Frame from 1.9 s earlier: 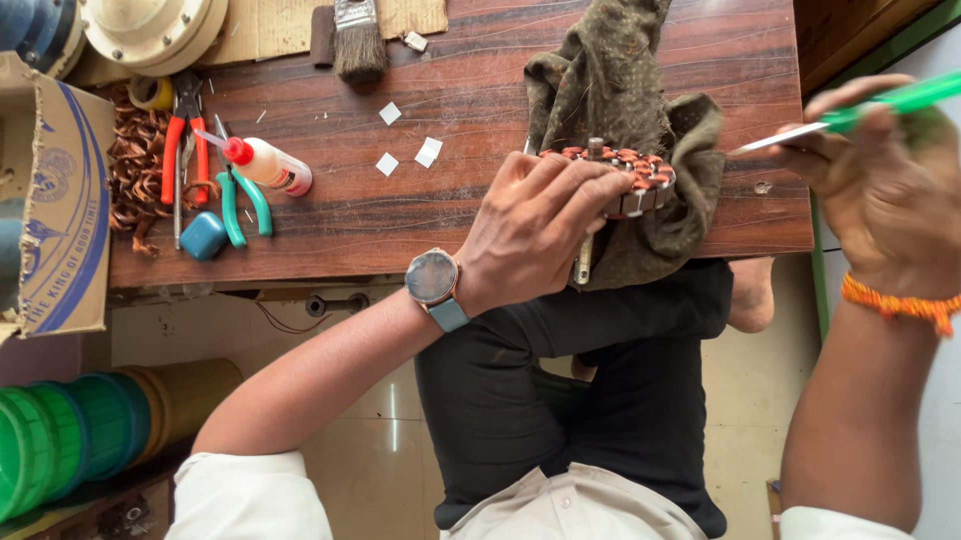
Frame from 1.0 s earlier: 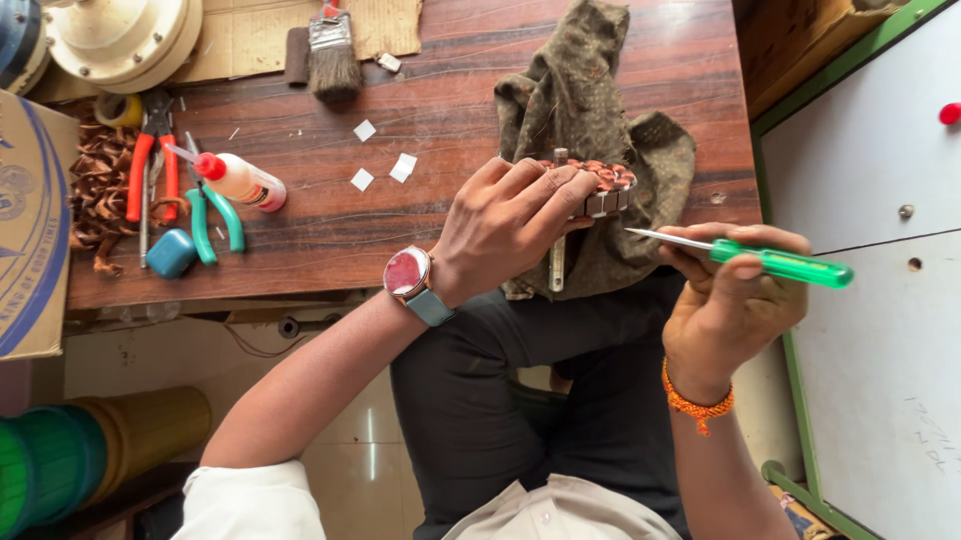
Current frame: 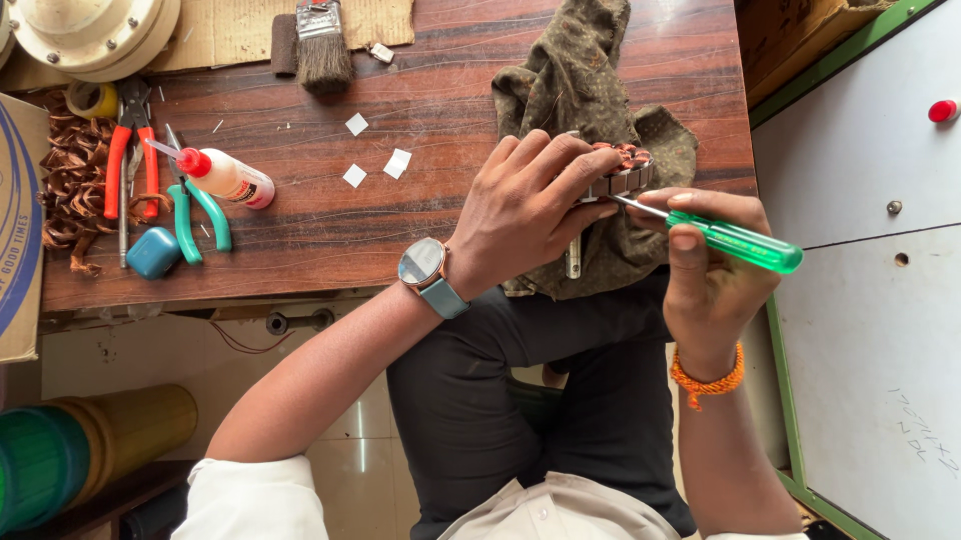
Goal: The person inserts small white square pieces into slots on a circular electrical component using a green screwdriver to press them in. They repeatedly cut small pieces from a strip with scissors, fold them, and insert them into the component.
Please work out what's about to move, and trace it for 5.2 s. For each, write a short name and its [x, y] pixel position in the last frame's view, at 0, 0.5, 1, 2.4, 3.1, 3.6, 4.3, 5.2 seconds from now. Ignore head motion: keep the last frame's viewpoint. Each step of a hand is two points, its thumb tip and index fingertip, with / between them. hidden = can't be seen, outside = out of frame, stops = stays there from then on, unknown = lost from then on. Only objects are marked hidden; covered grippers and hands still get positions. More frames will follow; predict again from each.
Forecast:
green-handled screwdriver: [706, 233] [701, 234] [683, 271] [731, 208] [672, 250] [650, 233] [680, 217] [816, 167]
circular copper-wound stator with shaft: [592, 172] [594, 176] [597, 182] [581, 166] [577, 170] [577, 164] [576, 161] [569, 162]
left hand: [613, 209]/[618, 146] [607, 208]/[615, 150] [614, 213]/[628, 159] [584, 197]/[607, 140] [583, 193]/[610, 146] [577, 187]/[604, 137] [580, 177]/[602, 137] [592, 183]/[595, 143]
right hand: [681, 230]/[682, 206] [648, 224]/[650, 212] [638, 233]/[648, 227] [707, 196]/[686, 185] [627, 225]/[631, 207] [605, 205]/[613, 184] [639, 197]/[636, 182] [791, 148]/[770, 143]

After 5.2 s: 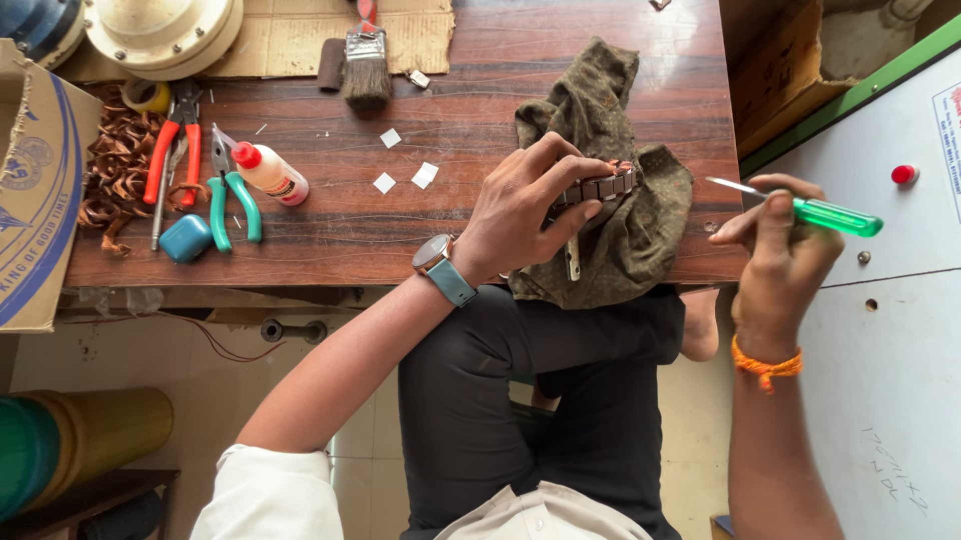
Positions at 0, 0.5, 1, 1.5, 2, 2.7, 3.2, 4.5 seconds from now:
green-handled screwdriver: [797, 207] [742, 255] [626, 244] [628, 247] [619, 220] [610, 197] [703, 215] [575, 264]
circular copper-wound stator with shaft: [580, 186] [574, 187] [571, 186] [575, 186] [574, 191] [575, 185] [604, 164] [505, 192]
left hand: [599, 207]/[605, 170] [566, 221]/[592, 172] [572, 216]/[578, 174] [579, 211]/[593, 170] [582, 214]/[605, 174] [577, 211]/[595, 166] [614, 203]/[605, 103] [533, 251]/[494, 128]
right hand: [776, 189]/[757, 184] [764, 248]/[738, 209] [613, 250]/[616, 215] [617, 252]/[619, 220] [624, 231]/[618, 208] [654, 213]/[630, 197] [721, 211]/[693, 201] [562, 267]/[566, 235]

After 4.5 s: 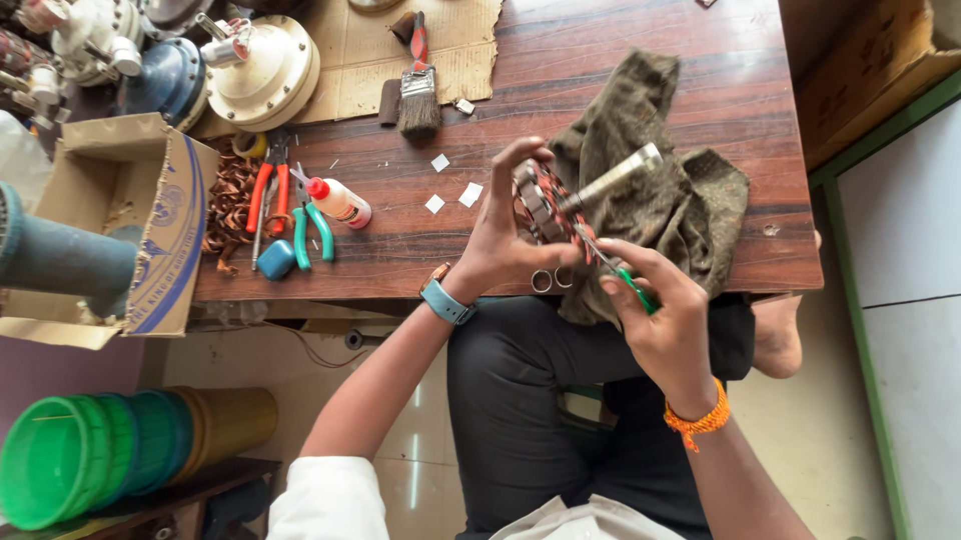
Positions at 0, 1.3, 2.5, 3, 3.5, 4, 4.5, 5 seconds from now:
green-handled screwdriver: [620, 273] [683, 307] [656, 262] [649, 250] [654, 325] [684, 113] stops
circular copper-wound stator with shaft: [550, 206] [618, 228] [628, 230] [620, 219] [617, 211] [631, 208] [654, 181] [637, 175]
left hand: [580, 262]/[538, 145] [638, 287]/[627, 184] [644, 294]/[647, 186] [646, 270]/[622, 176] [638, 274]/[615, 130] [652, 269]/[635, 127] [659, 221]/[651, 139] [636, 203]/[657, 149]
right hand: [607, 277]/[611, 244] [652, 308]/[664, 271] [661, 308]/[658, 265] [644, 295]/[652, 248] [637, 328]/[649, 267] [748, 150]/[741, 115] [696, 243]/[700, 210] [749, 205]/[743, 187]

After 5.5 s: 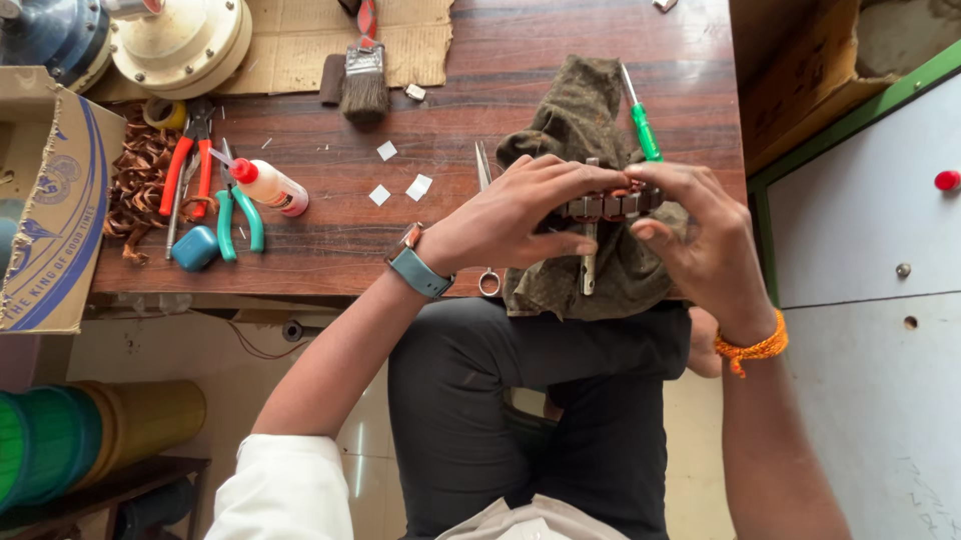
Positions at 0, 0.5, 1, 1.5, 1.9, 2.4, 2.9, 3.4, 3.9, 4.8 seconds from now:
circular copper-wound stator with shaft: [596, 201] [594, 205] [608, 184] stops
steel scissors: [485, 187] [485, 187] [485, 187] [485, 187] [485, 187] [521, 252] [741, 316] [667, 300] [628, 296] [629, 296]
small white square paper piece: [378, 195] [378, 195] [378, 195] [378, 204] [391, 259] [340, 255] [498, 208] [644, 220] [618, 233] [614, 239]
left hand: [589, 244]/[623, 177] [583, 235]/[603, 180] [423, 228]/[422, 179] [408, 249]/[385, 201] [399, 292]/[395, 259] [343, 251]/[334, 247] [505, 205]/[514, 190] [632, 219]/[644, 203] [617, 225]/[617, 227] [614, 225]/[616, 232]
right hand: [623, 225]/[637, 167] [603, 232]/[617, 169] [653, 275]/[644, 269] [623, 296]/[588, 269] [549, 298]/[509, 277] [566, 317]/[567, 274] [679, 351]/[678, 321] [632, 388]/[611, 325] [609, 405]/[584, 336] [614, 407]/[595, 347]

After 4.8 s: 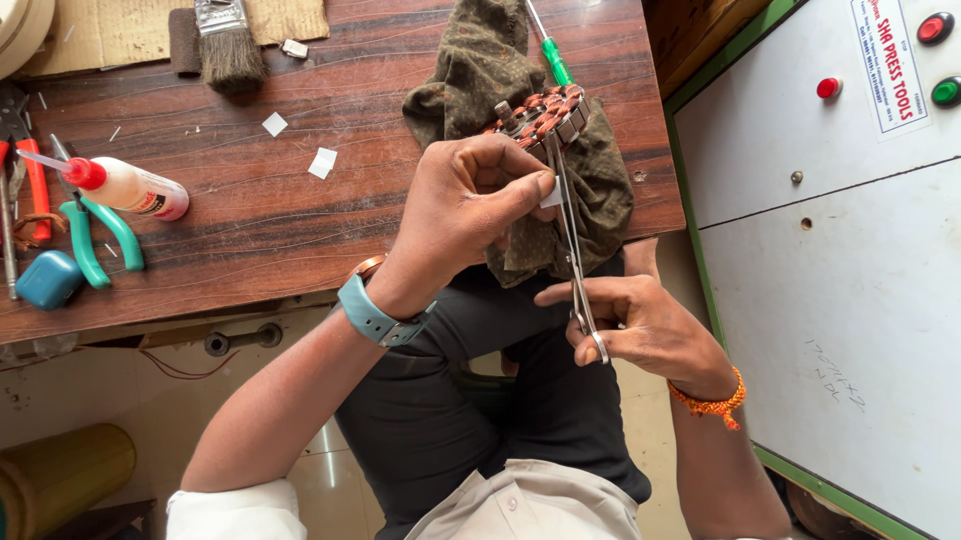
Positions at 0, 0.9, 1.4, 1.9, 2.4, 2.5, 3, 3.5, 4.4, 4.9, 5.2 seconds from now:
steel scissors: [572, 247] [432, 186] [389, 199] stops
small white square paper piece: [551, 192] [348, 151] [416, 200] [484, 206] [551, 211] [547, 207] [569, 197] [573, 201] [589, 220] [576, 213] [571, 206]
left hand: [545, 176]/[548, 183] [339, 161]/[329, 132] [402, 200]/[400, 192] [506, 229]/[505, 214] [541, 209]/[542, 203] [539, 208]/[535, 205] [553, 202]/[560, 180] [555, 213]/[563, 193] [581, 224]/[580, 215] [553, 229]/[563, 217] [557, 218]/[558, 204]
right hand: [573, 359]/[544, 303] [439, 248]/[463, 230] [439, 220]/[432, 178] [518, 228]/[524, 216] [555, 209]/[566, 197] [556, 205]/[564, 188] [578, 198]/[586, 188] [578, 186]/[592, 181] [586, 220]/[613, 214] [583, 216]/[586, 193] [579, 196]/[585, 192]

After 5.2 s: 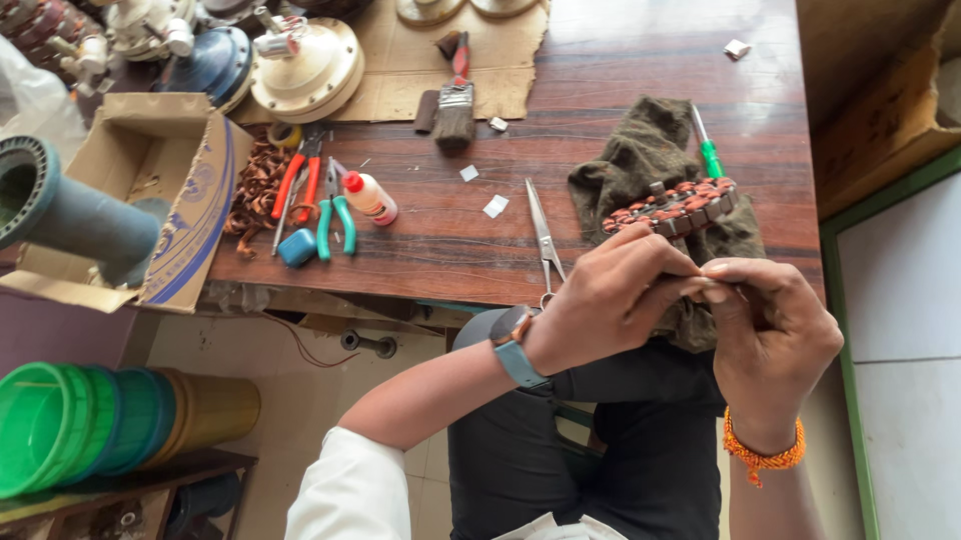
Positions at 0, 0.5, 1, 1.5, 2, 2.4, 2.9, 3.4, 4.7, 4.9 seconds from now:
circular copper-wound stator with shaft: [670, 210] [670, 210] [670, 210] [667, 214] [677, 197] [674, 199] [681, 196] [660, 199] [687, 195] [689, 190]
small white square paper piece: [701, 276] [688, 347] [740, 297] [737, 250] [722, 200] [710, 206] [718, 192] [684, 189] hidden hidden
left hand: [685, 284]/[690, 271] [673, 361]/[686, 328] [677, 298]/[704, 235] [664, 240]/[712, 167] [680, 217]/[727, 142] [695, 220]/[721, 150] [700, 212]/[719, 167] [678, 196]/[694, 131] [707, 197]/[710, 166] [701, 206]/[701, 172]
right hand: [710, 273]/[718, 270] [700, 344]/[697, 340] [757, 302]/[754, 298] [740, 244]/[756, 243] [736, 200]/[742, 194] [726, 206]/[725, 200] [730, 193]/[737, 181] [694, 191]/[700, 171] [731, 206]/[711, 186] [740, 201]/[721, 184]

